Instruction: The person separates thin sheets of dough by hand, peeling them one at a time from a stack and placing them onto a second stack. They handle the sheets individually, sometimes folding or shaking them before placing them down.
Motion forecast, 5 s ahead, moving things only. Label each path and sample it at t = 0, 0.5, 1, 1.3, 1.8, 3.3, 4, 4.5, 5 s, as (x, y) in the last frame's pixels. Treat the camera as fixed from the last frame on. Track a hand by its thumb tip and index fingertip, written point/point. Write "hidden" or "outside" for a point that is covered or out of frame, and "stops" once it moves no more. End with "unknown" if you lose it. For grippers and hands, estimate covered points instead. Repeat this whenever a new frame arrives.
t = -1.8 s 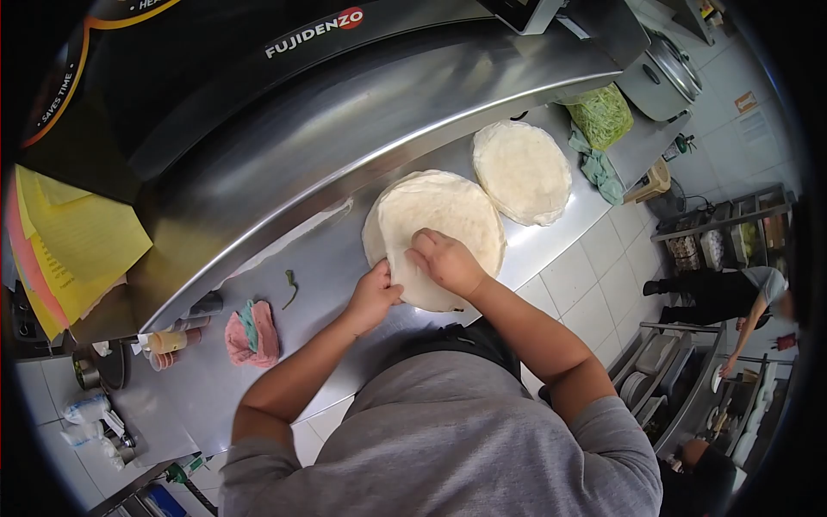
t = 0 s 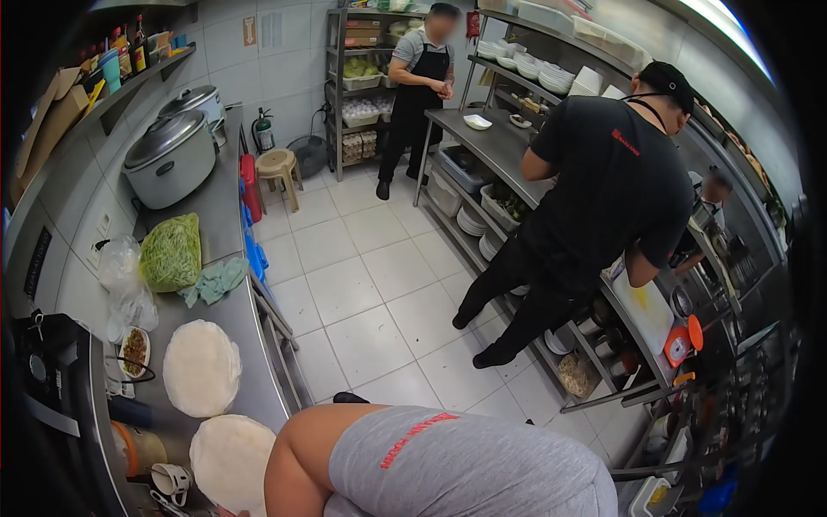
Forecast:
thin round dough sheet: hidden hidden hidden (180, 444) (223, 463) (235, 466) (231, 468) (224, 469) (219, 473)
bunch of stuck-together dough sheets: hidden (226, 472) (196, 458) (186, 446) (230, 463) (241, 467) (234, 469) (230, 475) (224, 478)

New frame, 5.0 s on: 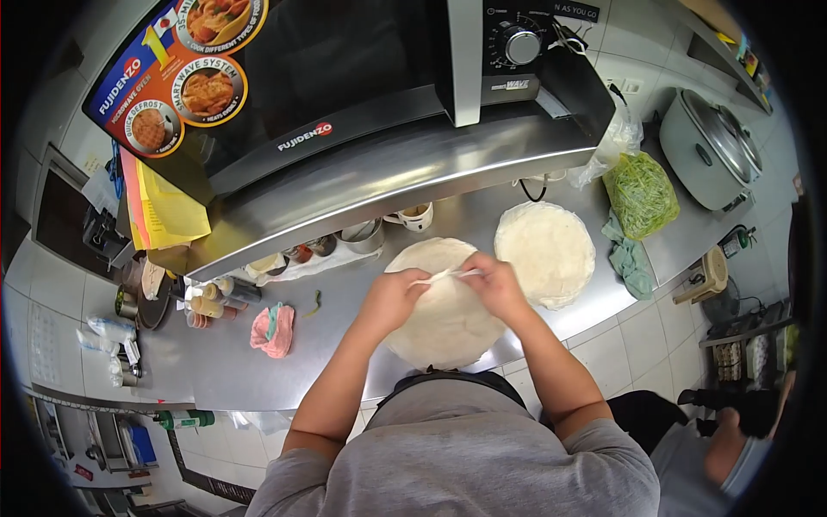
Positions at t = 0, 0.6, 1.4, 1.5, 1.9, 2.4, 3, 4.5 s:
thin round dough sheet: (446, 308) (612, 279) (595, 223) (585, 217) (552, 250) (545, 253) stops
bunch of stuck-together dough sheets: (441, 314) (427, 306) (467, 287) (467, 287) (467, 287) (443, 293) (423, 299) (447, 306)
left hand: (425, 287)/(420, 277) (399, 287)/(381, 264) (568, 222)/(576, 214) (555, 237)/(570, 230) (526, 290)/(537, 281) (474, 318)/(471, 310) (461, 310)/(453, 304) (425, 308)/(420, 284)
right hand: (465, 276)/(469, 271) (618, 247)/(619, 244) (633, 226)/(632, 218) (621, 240)/(620, 232) (589, 283)/(582, 272) (489, 292)/(488, 292) (468, 298)/(465, 300) (458, 287)/(463, 283)

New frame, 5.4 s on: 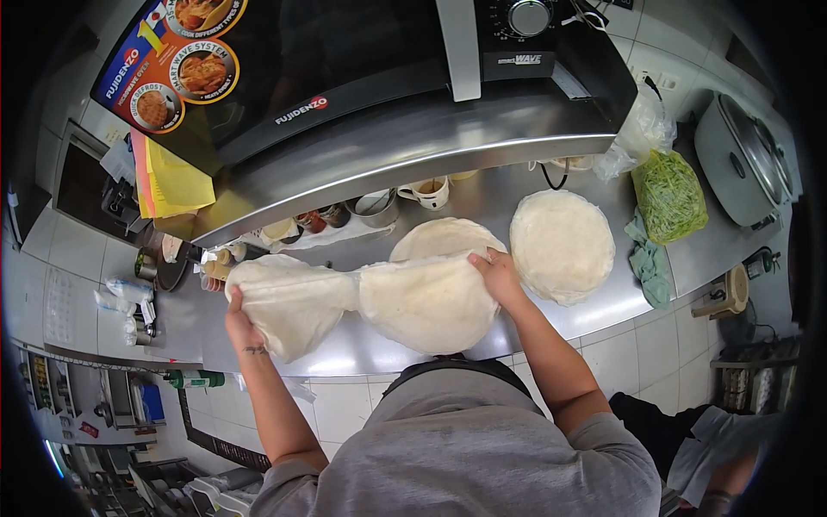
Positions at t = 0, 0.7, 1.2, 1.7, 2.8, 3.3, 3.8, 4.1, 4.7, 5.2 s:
thin round dough sheet: (291, 308) (361, 279) (450, 284) (451, 278) (455, 292) (458, 288) (470, 378) (436, 395) (496, 306) (495, 264)
thin round dough sheet: hidden hidden hidden hidden hidden hidden hidden hidden (458, 306) (470, 275)
bunch of stuck-together dough sheets: (429, 302) (459, 283) hidden hidden hidden hidden hidden hidden hidden hidden
left hand: (236, 284)/(251, 277) (311, 277)/(337, 260) (449, 305)/(437, 276) (445, 292)/(453, 293) (435, 278)/(430, 265) (442, 266)/(439, 257) (451, 378)/(468, 367) (407, 368)/(443, 369) (426, 272)/(437, 272) (451, 251)/(447, 248)
right hand: (471, 256)/(472, 253) (458, 285)/(453, 265) (494, 265)/(484, 267) (455, 299)/(464, 283) (474, 264)/(474, 262) (509, 269)/(512, 263) (514, 343)/(519, 318) (477, 351)/(475, 334) (546, 284)/(550, 278) (535, 277)/(532, 272)

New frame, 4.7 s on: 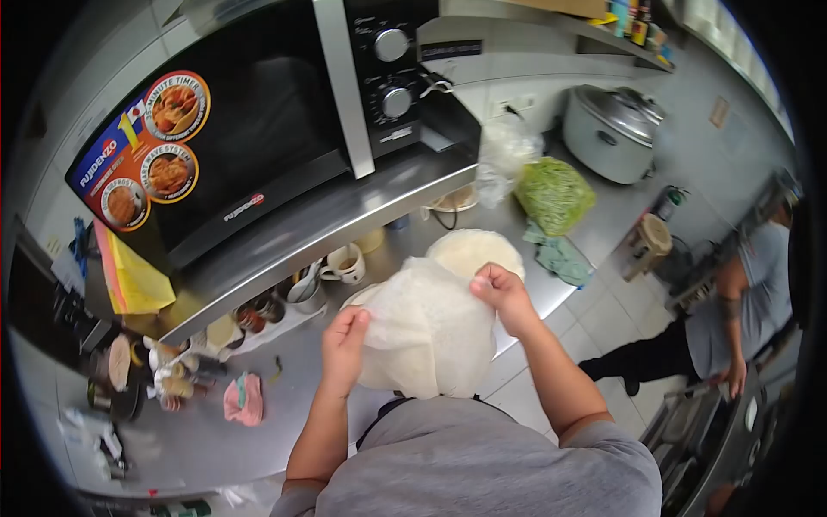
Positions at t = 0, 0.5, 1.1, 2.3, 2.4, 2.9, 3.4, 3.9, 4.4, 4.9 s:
thin round dough sheet: (433, 323) (410, 304) (421, 343) (498, 288) (504, 281) (553, 273) (484, 230) (472, 273) stops
thin round dough sheet: (403, 336) (404, 310) (413, 337) (443, 317) (445, 313) (432, 301) (432, 301) (432, 301) (414, 325) (388, 345)
left hand: (368, 315)/(377, 314) (382, 295)/(378, 295) (407, 313)/(398, 295) (406, 310)/(407, 308) (400, 307)/(403, 307) (503, 293)/(473, 255) (468, 247)/(481, 231) (459, 320)/(452, 300) (395, 336)/(384, 324) (348, 364)/(344, 355)
right hand: (464, 293)/(465, 287) (455, 292)/(451, 291) (435, 309)/(429, 303) (538, 236)/(532, 237) (553, 225)/(545, 227) (559, 245)/(552, 242) (538, 215)/(530, 208) (525, 274)/(515, 265) (438, 319)/(438, 304) (421, 336)/(418, 325)

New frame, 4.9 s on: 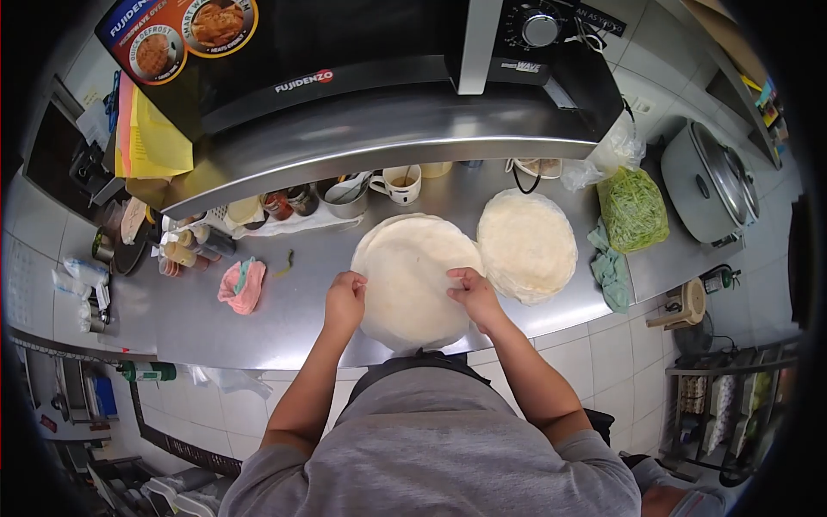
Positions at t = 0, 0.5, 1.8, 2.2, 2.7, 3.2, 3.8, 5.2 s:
thin round dough sheet: (415, 292) (560, 250) (522, 244) stops
thin round dough sheet: hidden hidden hidden (450, 280) (415, 264) (419, 272) (411, 283) (407, 291)
bunch of stuck-together dough sheets: hidden (427, 267) (407, 275) (448, 283) (420, 265) (427, 261) (401, 269) (407, 273)
left hand: (363, 289)/(362, 278) (482, 270)/(497, 240) (431, 288)/(429, 272) (424, 267)/(438, 252) (380, 288)/(385, 288) (381, 291)/(380, 286) (418, 265)/(413, 248) (398, 307)/(394, 254)
right hand: (451, 292)/(452, 278) (591, 240)/(591, 224) (436, 280)/(430, 281) (481, 265)/(470, 252) (393, 294)/(400, 283) (429, 279)/(429, 279) (432, 269)/(433, 264) (419, 290)/(403, 280)

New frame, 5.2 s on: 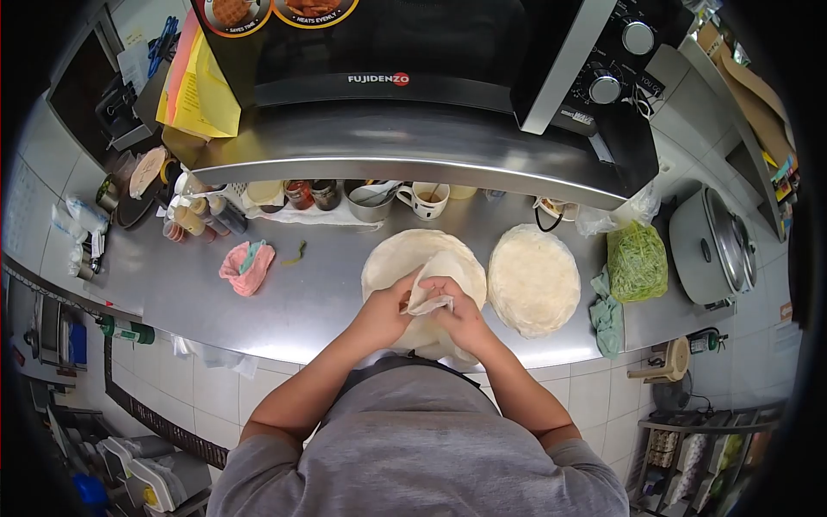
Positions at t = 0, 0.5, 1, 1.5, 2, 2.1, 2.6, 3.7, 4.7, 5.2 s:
thin round dough sheet: (434, 304) (451, 321) (552, 306) (630, 339) (602, 343) (599, 311) (544, 279) (536, 279) stops
bunch of stuck-together dough sheets: (428, 287) (426, 291) (429, 281) (413, 279) (436, 283) (436, 283) (436, 283) (411, 276) (454, 292) (431, 290)
left hand: (413, 318)/(418, 266) (409, 316)/(431, 300) (370, 257)/(375, 245) (376, 262)/(359, 247) (571, 337)/(571, 319) (566, 294)/(566, 289) (508, 298)/(518, 288) (452, 303)/(450, 287) (441, 281)/(449, 271) (382, 298)/(390, 296)
right hand: (438, 305)/(425, 293) (457, 316)/(462, 291) (596, 272)/(599, 266) (681, 332)/(680, 330) (643, 295)/(638, 295) (638, 275)/(633, 274) (577, 308)/(573, 298) (458, 292)/(454, 294) (503, 265)/(518, 245) (419, 299)/(433, 282)

